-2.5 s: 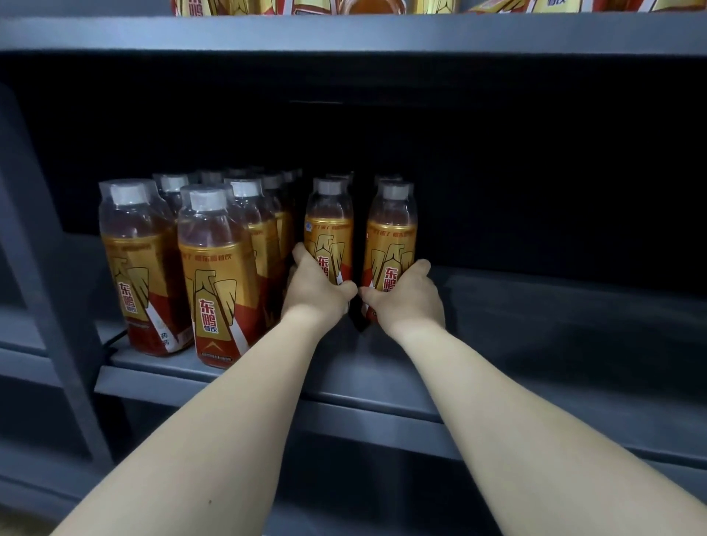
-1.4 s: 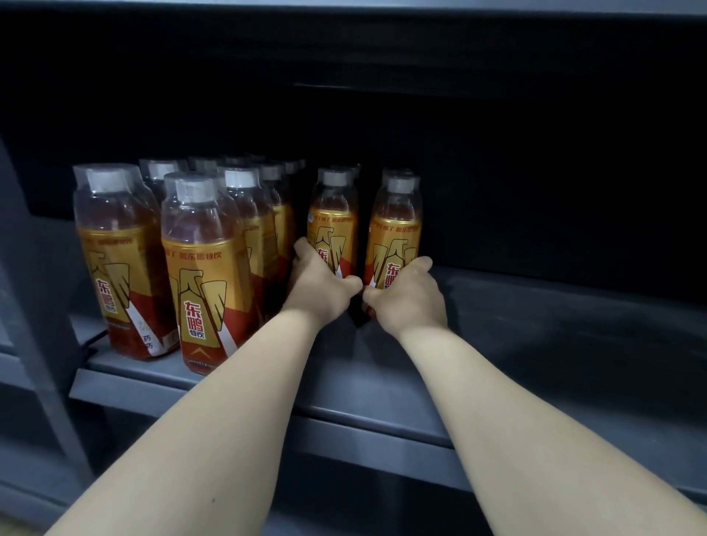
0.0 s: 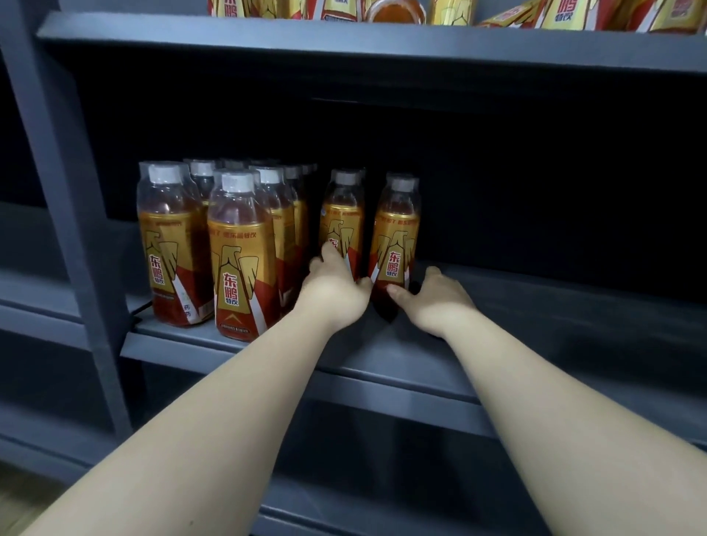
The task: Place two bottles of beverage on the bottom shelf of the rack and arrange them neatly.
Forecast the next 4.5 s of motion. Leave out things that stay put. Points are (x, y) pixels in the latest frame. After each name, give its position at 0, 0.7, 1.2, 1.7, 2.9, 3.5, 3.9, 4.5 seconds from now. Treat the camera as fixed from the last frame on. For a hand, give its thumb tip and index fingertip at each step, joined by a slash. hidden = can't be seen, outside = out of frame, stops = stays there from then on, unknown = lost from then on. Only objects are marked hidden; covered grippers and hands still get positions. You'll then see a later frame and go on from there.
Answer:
orange energy drink bottle: (394, 12) (394, 12) (394, 12) (394, 12) (394, 12) (394, 12) (395, 57) (397, 80)
left hand: (365, 275)/(333, 248) (385, 303)/(365, 263) (371, 269)/(341, 242) (406, 107)/(351, 109) outside outside outside outside
right hand: (387, 281)/(424, 272) (399, 294)/(421, 269) (419, 276)/(445, 266) (515, 95)/(532, 147) outside outside/(429, 14) (388, 5)/(419, 48) (371, 43)/(413, 62)

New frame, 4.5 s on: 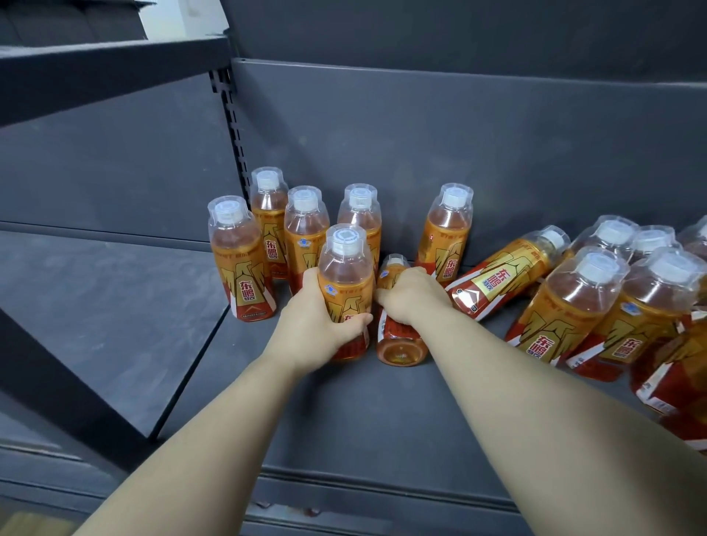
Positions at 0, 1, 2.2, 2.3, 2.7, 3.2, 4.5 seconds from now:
orange energy drink bottle: (346, 291) (333, 299) (336, 298) (337, 297) (341, 297) (340, 295) (356, 535)
orange energy drink bottle: (399, 312) (429, 310) (434, 319) (436, 319) (437, 318) (436, 318) outside
left hand: (372, 314)/(335, 275) (363, 326)/(317, 290) (368, 336)/(317, 309) (368, 336)/(316, 309) (367, 336)/(315, 309) (368, 336)/(317, 305) outside
right hand: (375, 286)/(411, 278) (402, 321)/(456, 273) (402, 345)/(459, 301) (401, 343)/(459, 302) (402, 345)/(459, 305) (405, 342)/(459, 301) outside

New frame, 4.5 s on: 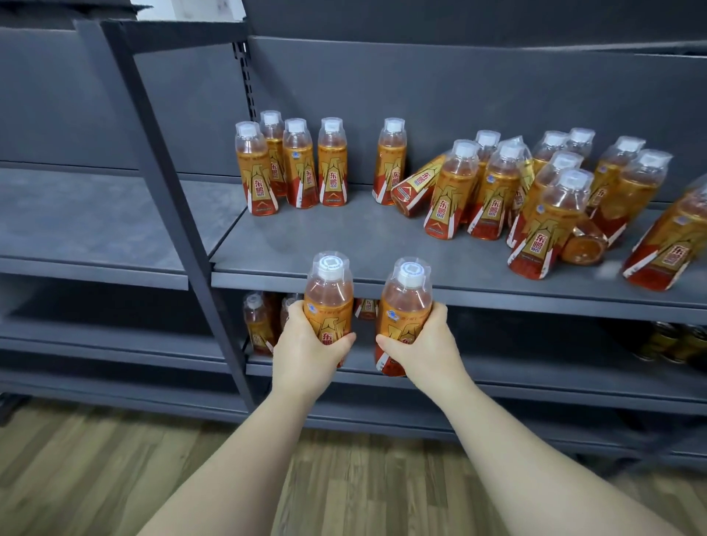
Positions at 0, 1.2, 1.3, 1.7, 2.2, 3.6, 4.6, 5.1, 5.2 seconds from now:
orange energy drink bottle: (329, 307) (340, 323) (338, 322) (338, 315) (335, 310) (336, 306) (336, 317) stops
orange energy drink bottle: (403, 316) (379, 329) (376, 327) (373, 319) (371, 313) (369, 308) (368, 322) stops
left hand: (355, 331)/(317, 305) (353, 336)/(329, 318) (352, 333)/(326, 317) (351, 327)/(321, 309) (348, 324)/(319, 308) (349, 320)/(317, 302) (351, 346)/(334, 328) (364, 367)/(352, 346) (365, 367)/(354, 344)
right hand: (376, 335)/(416, 303) (365, 336)/(388, 323) (362, 333)/(385, 321) (359, 328)/(382, 313) (357, 325)/(381, 307) (355, 321)/(381, 302) (364, 349)/(383, 327) (373, 365)/(380, 343) (373, 364)/(379, 342)

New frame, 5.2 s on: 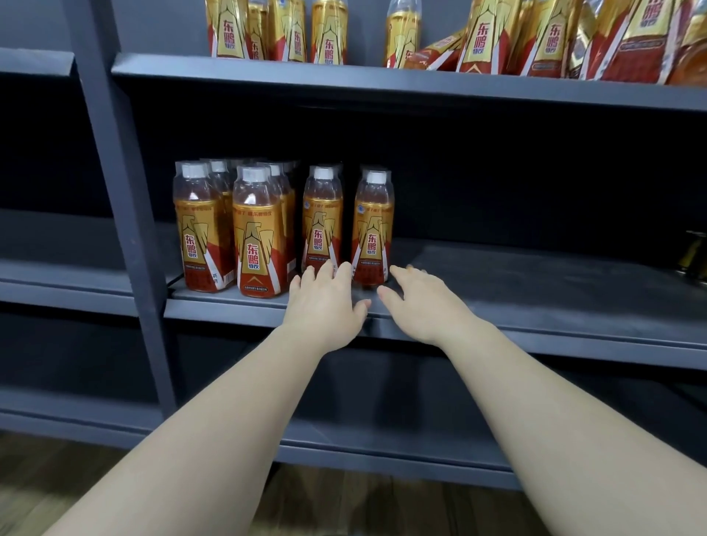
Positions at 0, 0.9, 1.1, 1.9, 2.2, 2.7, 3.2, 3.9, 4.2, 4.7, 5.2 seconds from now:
orange energy drink bottle: (287, 30) (287, 30) (287, 30) (287, 30) (287, 30) (287, 30) (287, 30) (288, 33) (291, 27) outside outside
orange energy drink bottle: (329, 31) (329, 31) (329, 31) (329, 31) (329, 31) (329, 31) (329, 31) (329, 33) (339, 24) outside outside
left hand: (367, 297)/(348, 266) (338, 131)/(304, 120) (386, 45)/(341, 54) outside outside (308, 9)/(285, 11) (301, 45)/(269, 15) (307, 38)/(270, 27) (309, 30)/(278, 22) outside outside
right hand: (380, 285)/(389, 264) (396, 122)/(410, 149) (452, 38)/(457, 87) outside outside outside/(378, 16) (325, 45)/(349, 46) (308, 49)/(339, 46) (320, 42)/(350, 35) outside outside

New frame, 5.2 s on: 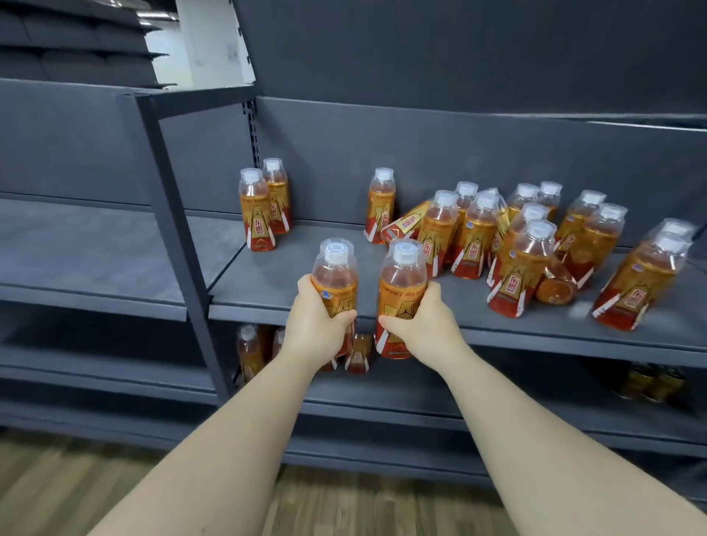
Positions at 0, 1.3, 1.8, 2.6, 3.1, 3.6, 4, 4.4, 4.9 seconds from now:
orange energy drink bottle: (335, 296) (315, 385) (322, 373) (323, 365) stops
orange energy drink bottle: (400, 298) (365, 393) (359, 376) (358, 366) stops
left hand: (352, 308)/(322, 277) (325, 398)/(310, 366) (329, 380)/(317, 359) (336, 378)/(311, 355) (335, 377)/(311, 353) (338, 381)/(315, 353) (340, 379)/(316, 355) (338, 376)/(312, 352) (336, 376)/(305, 354)
right hand: (380, 312)/(411, 284) (351, 409)/(376, 381) (346, 384)/(368, 369) (344, 380)/(368, 364) stops

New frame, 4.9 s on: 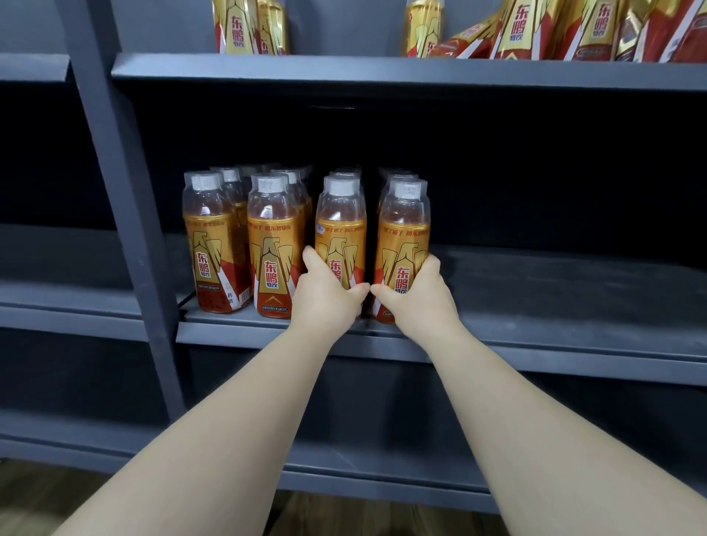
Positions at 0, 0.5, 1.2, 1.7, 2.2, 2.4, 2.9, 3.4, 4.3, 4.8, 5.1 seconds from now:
orange energy drink bottle: (273, 28) (273, 28) (273, 28) (273, 28) (273, 28) (273, 28) (273, 28) (273, 28) (271, 26) (273, 23) (298, 22)
left hand: (363, 278)/(308, 243) (350, 292)/(327, 275) (365, 271)/(325, 246) outside/(343, 1) outside outside outside outside (269, 26)/(226, 18) (267, 34)/(224, 15) (268, 27)/(229, 16)
right hand: (375, 281)/(414, 260) (386, 283)/(433, 252) (410, 262)/(437, 241) outside/(502, 19) outside outside outside outside/(358, 8) (262, 39)/(291, 43) (252, 25)/(284, 41) (277, 30)/(310, 35)

